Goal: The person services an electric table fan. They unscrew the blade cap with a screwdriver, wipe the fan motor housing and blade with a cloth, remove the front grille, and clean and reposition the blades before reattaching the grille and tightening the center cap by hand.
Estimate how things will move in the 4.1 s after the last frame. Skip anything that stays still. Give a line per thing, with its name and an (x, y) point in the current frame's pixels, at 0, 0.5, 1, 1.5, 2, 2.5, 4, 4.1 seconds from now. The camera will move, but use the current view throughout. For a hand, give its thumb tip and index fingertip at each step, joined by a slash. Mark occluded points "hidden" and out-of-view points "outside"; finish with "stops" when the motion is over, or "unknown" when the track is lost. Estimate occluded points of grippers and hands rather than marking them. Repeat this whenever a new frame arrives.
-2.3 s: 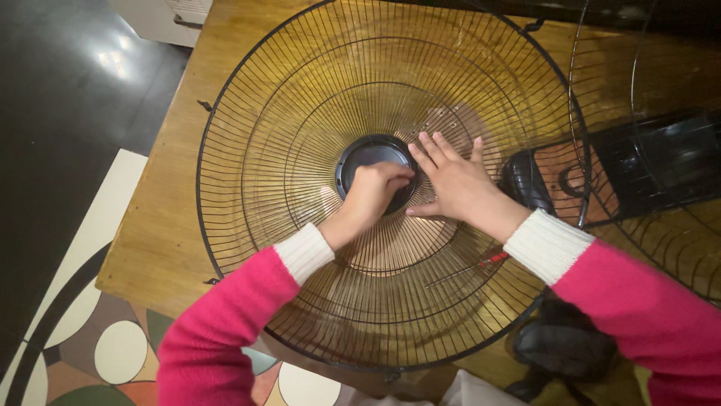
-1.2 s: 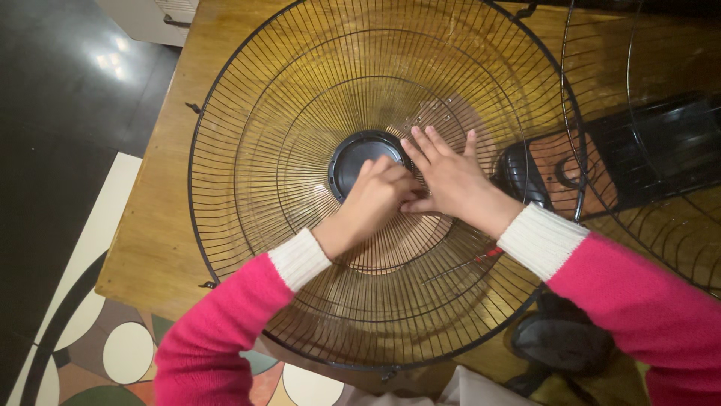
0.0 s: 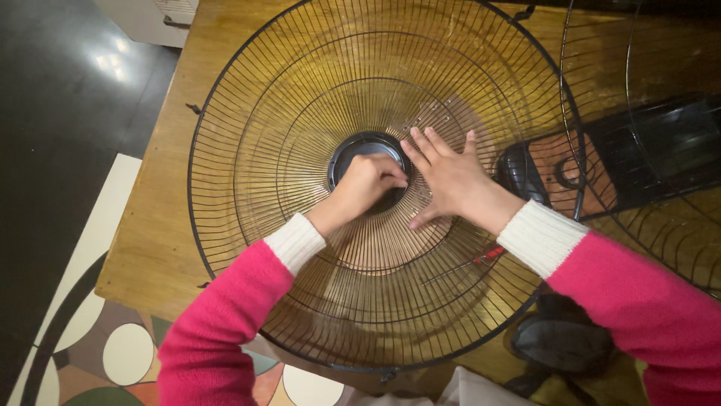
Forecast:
red-handled screwdriver: (473, 262) (473, 262) (473, 262) (473, 262) (473, 262) (473, 262) (502, 150) (464, 138)
left hand: (402, 185)/(401, 179) (400, 192)/(404, 182) (396, 197)/(401, 185) (396, 195)/(406, 187) (407, 173)/(405, 172) (406, 173)/(406, 174) (409, 174)/(413, 169) (410, 174)/(413, 169)
right hand: (414, 233)/(407, 142) (414, 232)/(408, 142) (414, 231)/(407, 141) (413, 230)/(408, 140) (416, 216)/(409, 132) (418, 202)/(414, 130) (536, 162)/(542, 146) (481, 147)/(491, 132)

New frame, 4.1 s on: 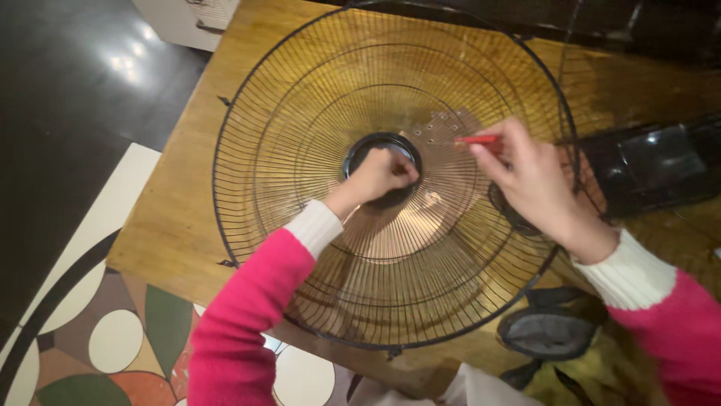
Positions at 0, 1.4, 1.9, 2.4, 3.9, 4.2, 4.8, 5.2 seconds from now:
red-handled screwdriver: (464, 141) (447, 165) (426, 159) (412, 160) (427, 159) (420, 163) stops
left hand: (412, 179)/(416, 175) (412, 188)/(412, 182) (411, 187)/(412, 181) (416, 176)/(414, 145) (423, 165)/(424, 142) (415, 170)/(408, 156) (427, 161)/(406, 152) (421, 163)/(412, 145)
right hand: (479, 150)/(489, 138) (452, 173)/(454, 158) (427, 172)/(426, 155) (420, 172)/(414, 151) (420, 168)/(410, 164) (410, 180)/(414, 167) (415, 175)/(412, 156) (419, 172)/(406, 159)

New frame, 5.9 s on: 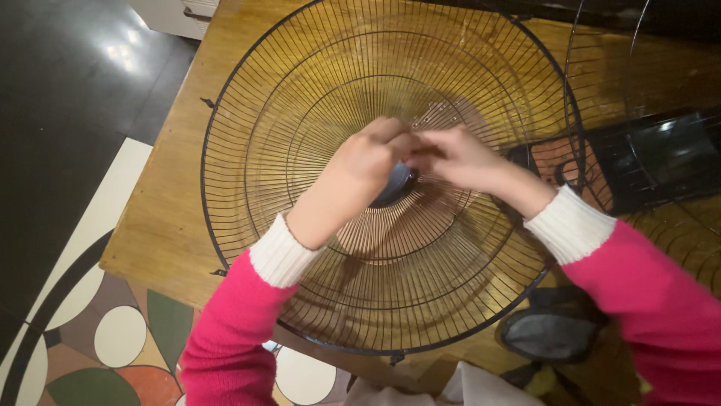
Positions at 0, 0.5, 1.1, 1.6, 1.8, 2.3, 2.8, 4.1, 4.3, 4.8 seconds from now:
left hand: (405, 165)/(418, 143) (415, 172)/(429, 151) (416, 171)/(421, 146) (411, 168)/(409, 149) (408, 171)/(413, 154) (399, 159)/(400, 146) (415, 147)/(410, 146) (414, 166)/(407, 166) (419, 178)/(414, 175) (398, 116)/(400, 134)
right hand: (409, 168)/(404, 147) (420, 167)/(417, 151) (418, 172)/(418, 145) (414, 169)/(418, 153) (413, 169)/(411, 149) (420, 187)/(410, 153) (429, 195)/(424, 154) (423, 191)/(416, 155) (421, 181)/(405, 134) (415, 183)/(408, 135)

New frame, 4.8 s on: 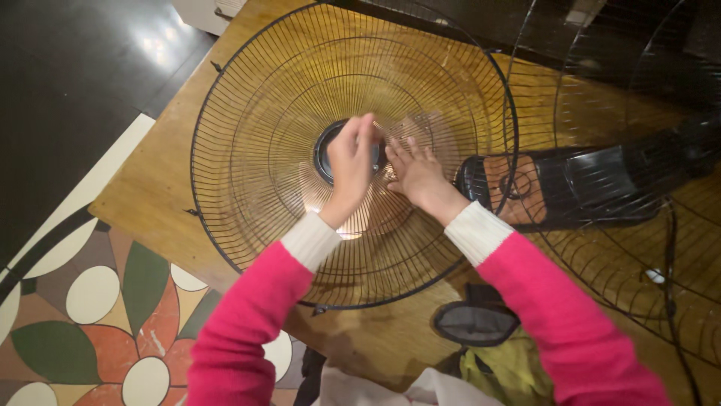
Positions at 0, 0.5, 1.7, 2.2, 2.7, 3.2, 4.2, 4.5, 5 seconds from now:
round black wire fan grille with center cap: (349, 155) (349, 155) (349, 155) (349, 155) (337, 159) (340, 159) (333, 156) (324, 152) (342, 191)
red-handled screwdriver: hidden hidden hidden hidden hidden (282, 175) (260, 166) (256, 139) hidden
left hand: (369, 118)/(371, 135) (406, 133)/(385, 152) (388, 133)/(372, 164) (407, 163)/(377, 170) (314, 153)/(313, 150) (341, 178)/(339, 177) (324, 158)/(327, 155) (320, 145)/(324, 144) (352, 178)/(353, 177)
right hand: (386, 186)/(385, 142) (387, 194)/(392, 158) (386, 202)/(391, 167) (386, 202)/(389, 179) (391, 197)/(373, 168) (389, 206)/(373, 174) (407, 206)/(394, 173) (391, 222)/(380, 189) (373, 310)/(359, 278)

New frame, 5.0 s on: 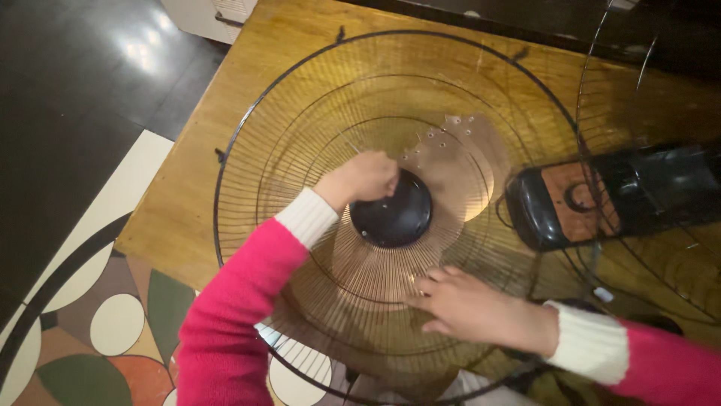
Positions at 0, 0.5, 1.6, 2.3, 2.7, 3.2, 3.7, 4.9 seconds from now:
left hand: (389, 189)/(389, 188) (391, 215)/(401, 204) (397, 225)/(405, 205) (395, 219)/(398, 205) (395, 215)/(399, 197) (411, 211)/(415, 212) (414, 213)/(421, 216) (418, 214)/(416, 216)
right hand: (429, 329)/(409, 295) (453, 258)/(437, 210) (447, 244)/(435, 210) (454, 246)/(418, 203) (455, 245)/(422, 205) (451, 244)/(416, 178) (445, 245)/(415, 179) (447, 245)/(413, 189)

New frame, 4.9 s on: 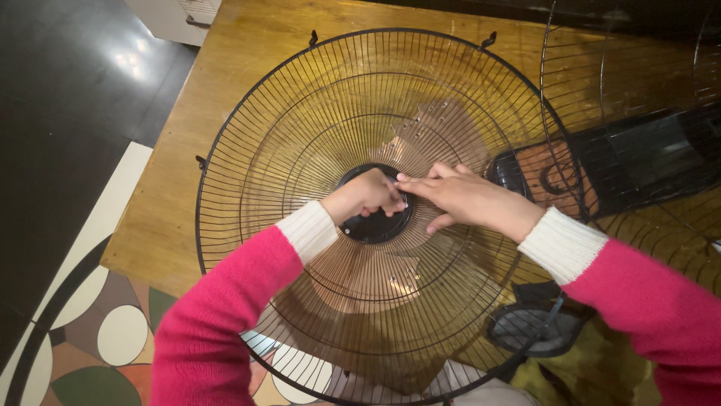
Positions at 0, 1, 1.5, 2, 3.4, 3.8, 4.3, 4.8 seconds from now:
red-handled screwdriver: hidden hidden hidden (381, 168) hidden (428, 187) (417, 190) (421, 189)
left hand: (405, 206)/(403, 208) (406, 205)/(397, 208) (405, 206)/(398, 206) (399, 183)/(394, 168) (401, 251)/(418, 225) (407, 212)/(427, 194) (410, 206)/(403, 185) (404, 211)/(412, 195)
right hand: (434, 235)/(396, 182) (433, 235)/(396, 181) (431, 232)/(405, 187) (431, 234)/(396, 179) (430, 229)/(392, 176) (418, 203)/(424, 196) (416, 200)/(412, 191) (416, 197)/(411, 190)

